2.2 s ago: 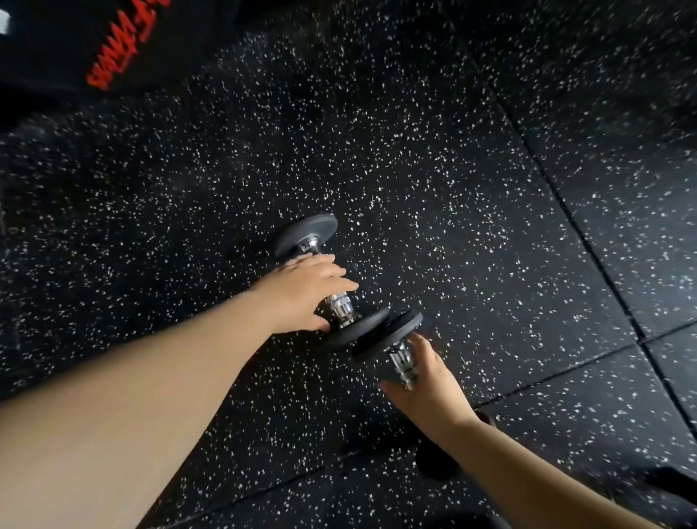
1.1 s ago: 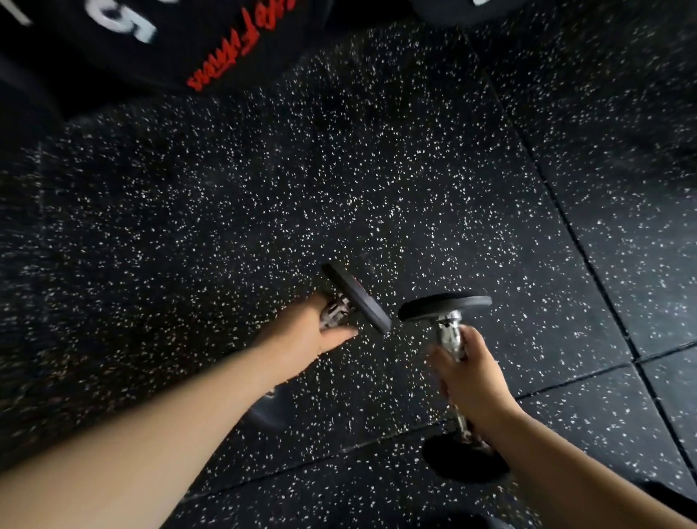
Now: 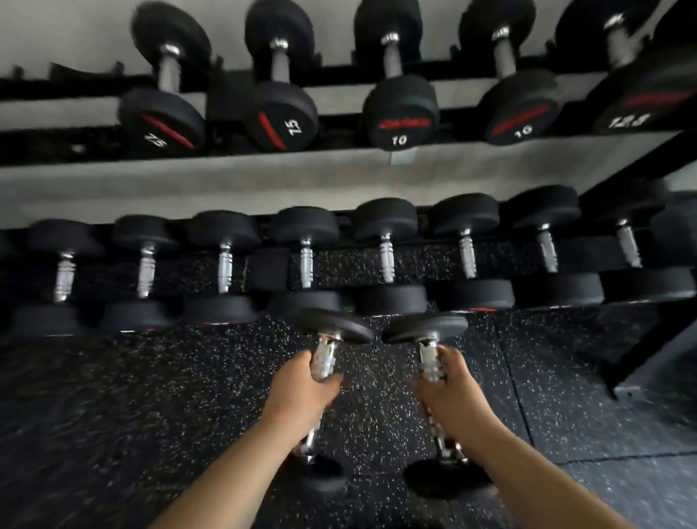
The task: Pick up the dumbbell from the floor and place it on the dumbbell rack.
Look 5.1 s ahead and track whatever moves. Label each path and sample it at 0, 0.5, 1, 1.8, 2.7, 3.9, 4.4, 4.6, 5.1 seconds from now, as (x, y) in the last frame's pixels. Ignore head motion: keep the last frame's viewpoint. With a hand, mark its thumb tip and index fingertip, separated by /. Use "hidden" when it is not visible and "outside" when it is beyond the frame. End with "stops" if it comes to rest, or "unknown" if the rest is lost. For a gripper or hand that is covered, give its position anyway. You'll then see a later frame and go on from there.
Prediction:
small 2.5 black dumbbell: (316, 398) (220, 335) (58, 268) outside outside outside outside outside outside
small 2.5 black dumbbell: (438, 400) (355, 316) (204, 244) outside outside outside outside outside outside
left hand: (341, 373)/(325, 376) (242, 302)/(229, 309) (76, 236)/(58, 242) outside outside outside outside outside outside
right hand: (410, 383)/(422, 353) (322, 297)/(344, 265) (168, 224)/(200, 201) outside outside outside outside outside outside

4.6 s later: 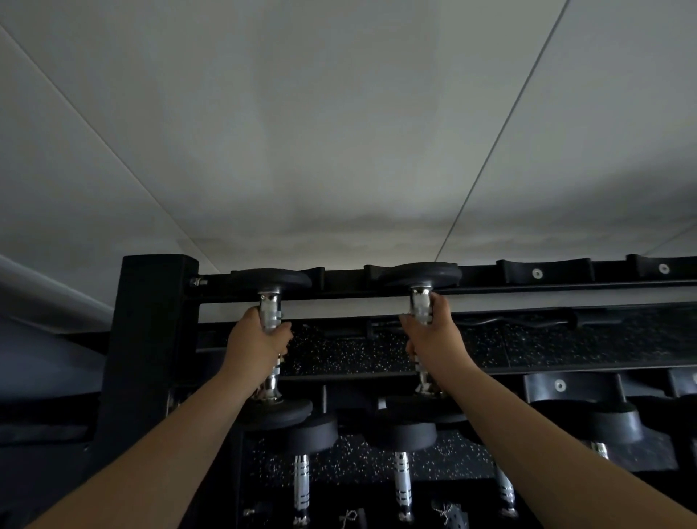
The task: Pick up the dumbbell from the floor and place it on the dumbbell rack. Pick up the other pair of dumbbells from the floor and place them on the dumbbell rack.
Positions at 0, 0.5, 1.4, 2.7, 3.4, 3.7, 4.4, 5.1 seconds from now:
left hand: (288, 324)/(281, 324) (290, 317)/(281, 318) (330, 374)/(293, 320) outside outside unknown
right hand: (402, 315)/(416, 297) (401, 313)/(418, 294) (400, 374)/(423, 304) outside outside unknown

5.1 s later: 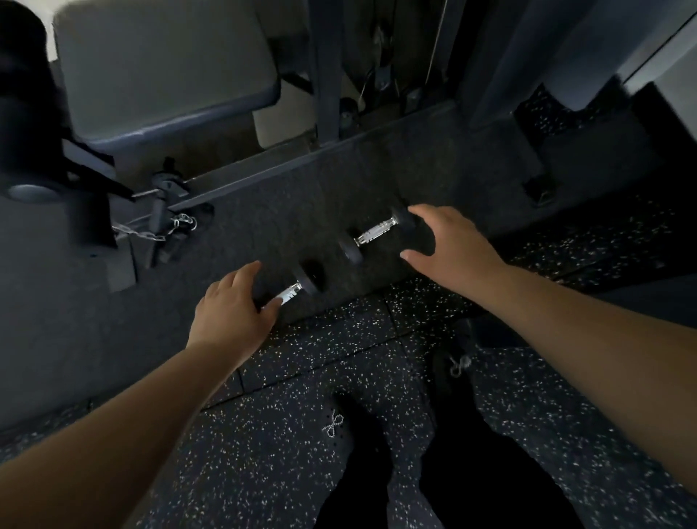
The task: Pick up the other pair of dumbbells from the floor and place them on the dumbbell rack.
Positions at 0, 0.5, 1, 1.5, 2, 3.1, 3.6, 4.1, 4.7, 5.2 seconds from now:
thicker 5 black dumbbell: (283, 297) (283, 297) (282, 296) (281, 298) (286, 301) (343, 309) (478, 304) hidden hidden hidden
thicker 5 black dumbbell: (376, 231) (376, 231) (378, 232) (378, 234) (382, 242) (453, 287) (690, 349) hidden hidden hidden
left hand: (278, 296)/(255, 259) (300, 295)/(280, 271) (298, 296)/(289, 274) (301, 295)/(294, 286) (303, 292)/(297, 286) (360, 277)/(351, 288) (532, 261)/(499, 274) unknown
right hand: (402, 252)/(411, 206) (379, 259)/(374, 228) (370, 247)/(360, 224) (368, 246)/(369, 237) (365, 252)/(370, 246) (427, 275)/(434, 261) (655, 305)/(683, 298) unknown

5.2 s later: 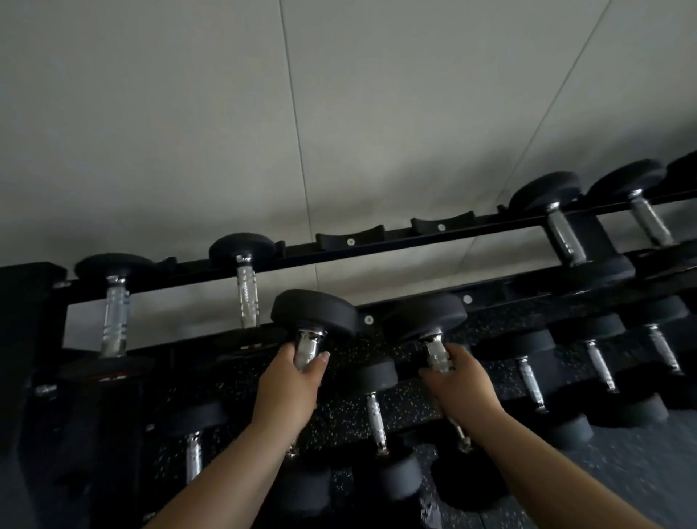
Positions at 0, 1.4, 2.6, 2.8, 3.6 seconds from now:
thicker 5 black dumbbell: (300, 393) (363, 267) (362, 269) (364, 269) (368, 262)
thicker 5 black dumbbell: (449, 390) (464, 253) (461, 255) (459, 256) (466, 249)
left hand: (325, 350)/(313, 364) (369, 240)/(367, 249) (373, 265)/(346, 240) (375, 264)/(349, 241) (379, 279)/(360, 240)
right hand: (421, 370)/(430, 363) (446, 241)/(452, 242) (448, 248)/(451, 233) (447, 248)/(449, 234) (456, 261)/(462, 223)

